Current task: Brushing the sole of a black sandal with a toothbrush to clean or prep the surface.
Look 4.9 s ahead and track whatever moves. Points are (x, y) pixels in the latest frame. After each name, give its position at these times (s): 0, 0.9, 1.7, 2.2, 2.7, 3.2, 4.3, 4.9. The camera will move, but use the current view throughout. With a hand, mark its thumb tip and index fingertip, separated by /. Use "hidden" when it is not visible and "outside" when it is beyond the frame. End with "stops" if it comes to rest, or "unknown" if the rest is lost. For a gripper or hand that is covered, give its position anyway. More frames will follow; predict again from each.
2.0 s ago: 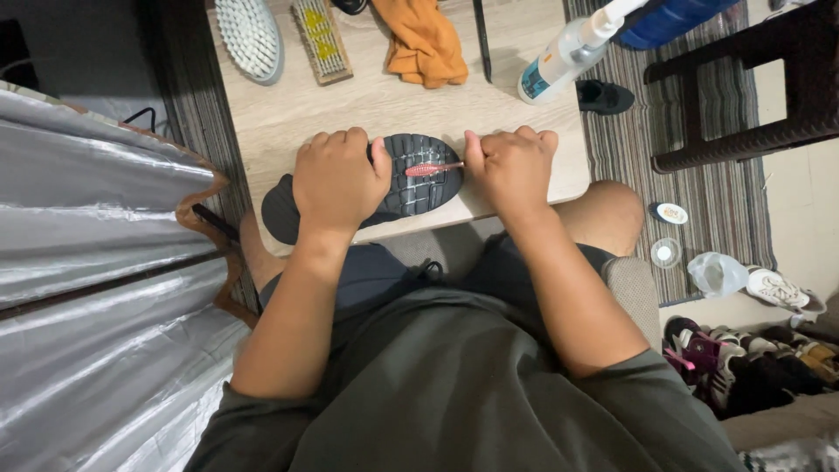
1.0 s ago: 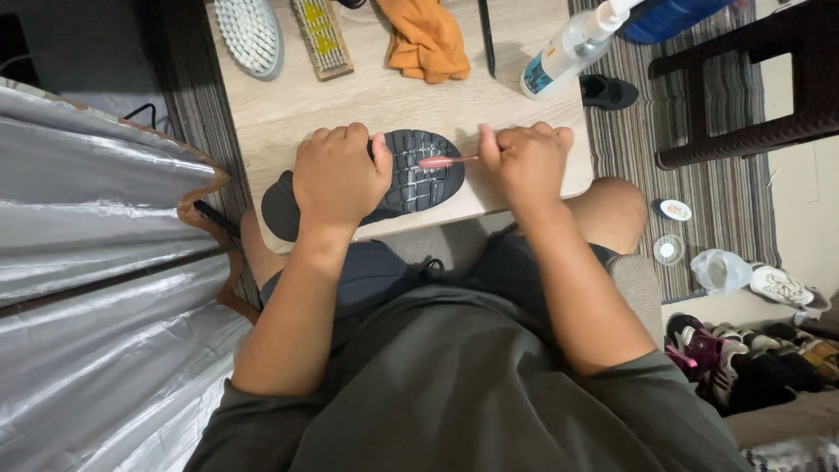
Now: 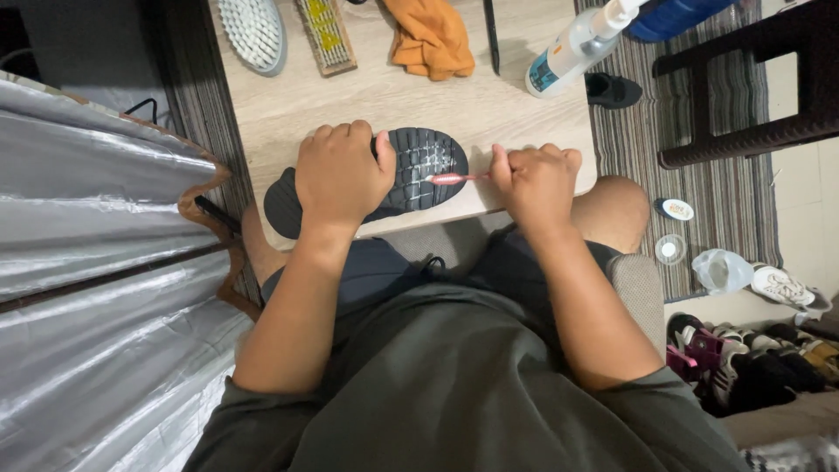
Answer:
right hand: (493, 151)/(509, 180) (480, 143)/(498, 173) (503, 139)/(520, 171) (499, 142)/(519, 172) (496, 141)/(516, 171) (488, 140)/(509, 169) (481, 140)/(501, 168) (478, 141)/(498, 168)

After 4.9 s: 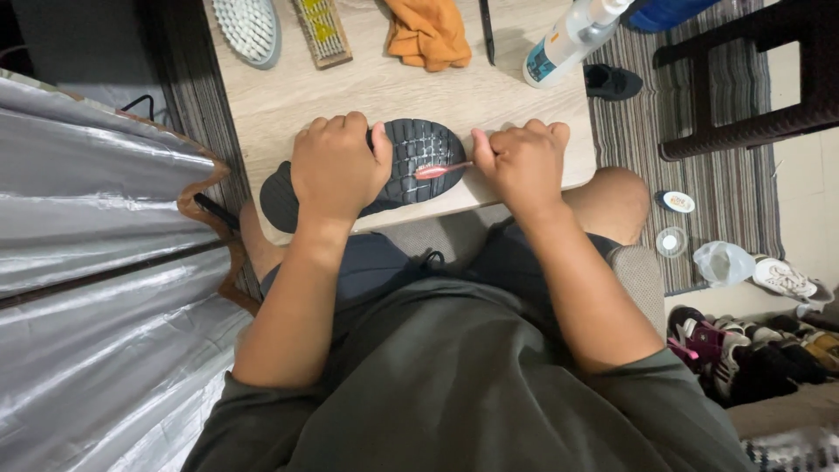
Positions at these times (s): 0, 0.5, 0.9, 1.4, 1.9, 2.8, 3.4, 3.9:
red toothbrush: (464, 165) (450, 167) (475, 160) (481, 159) (487, 159) (466, 163) (478, 160) (477, 161)
right hand: (475, 133)/(496, 161) (459, 133)/(481, 162) (485, 130)/(504, 158) (491, 128)/(510, 158) (498, 130)/(517, 160) (474, 131)/(495, 160) (488, 129)/(507, 159) (486, 130)/(506, 158)

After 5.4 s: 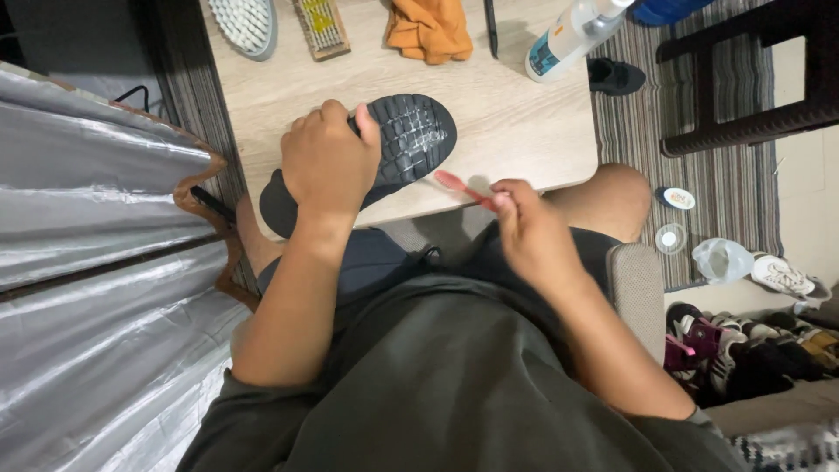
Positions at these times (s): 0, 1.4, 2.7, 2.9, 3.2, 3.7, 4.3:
red toothbrush: (478, 198) (464, 155) (477, 163) (470, 167) (454, 166) (444, 168) (454, 160)
left hand: (359, 114)/(343, 130) (363, 114)/(346, 128) (356, 105)/(334, 122) (383, 116)/(329, 134) (381, 107)/(332, 135) stops
right hand: (500, 199)/(493, 190) (480, 129)/(503, 153) (491, 172)/(503, 176) (489, 189)/(483, 167) (481, 198)/(468, 177) (477, 203)/(461, 183) (483, 196)/(468, 174)

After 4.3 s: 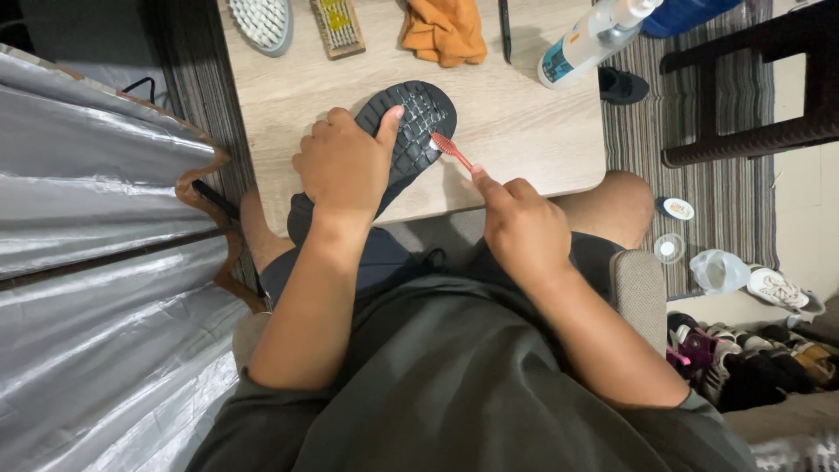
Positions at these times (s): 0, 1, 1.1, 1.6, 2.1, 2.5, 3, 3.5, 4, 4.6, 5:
red toothbrush: (467, 163) (449, 190) (463, 169) (456, 172) (444, 156) (452, 169) (457, 185) (452, 174) (443, 156) (453, 170) (439, 136)
left hand: (396, 109)/(345, 137) (395, 108)/(344, 134) (395, 107)/(344, 133) (395, 107)/(344, 133) (391, 103)/(341, 126) (396, 105)/(355, 121) stops
right hand: (495, 199)/(481, 177) (479, 223)/(465, 202) (491, 211)/(479, 187) (472, 217)/(466, 191) (461, 200)/(458, 176) (461, 210)/(460, 187) (471, 225)/(466, 203) (467, 219)/(462, 199) (459, 203)/(456, 175) (474, 218)/(470, 193) (453, 175)/(446, 143)

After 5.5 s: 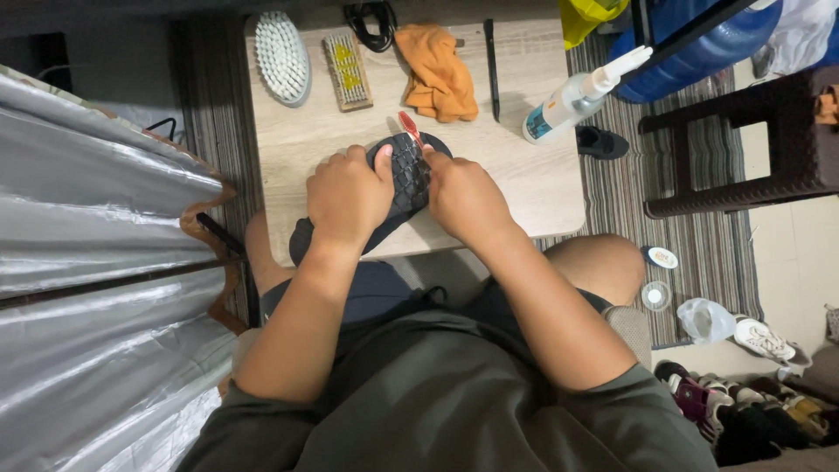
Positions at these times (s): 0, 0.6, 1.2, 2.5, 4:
red toothbrush: (423, 147) (431, 172) (432, 176) (434, 180) (476, 188)
left hand: (386, 152)/(360, 166) (390, 151)/(362, 165) (390, 150)/(364, 164) (392, 152)/(366, 165) (405, 166)/(388, 160)
right hand: (434, 171)/(428, 157) (445, 200)/(435, 180) (448, 206)/(442, 189) (448, 216)/(440, 186) (496, 210)/(480, 190)

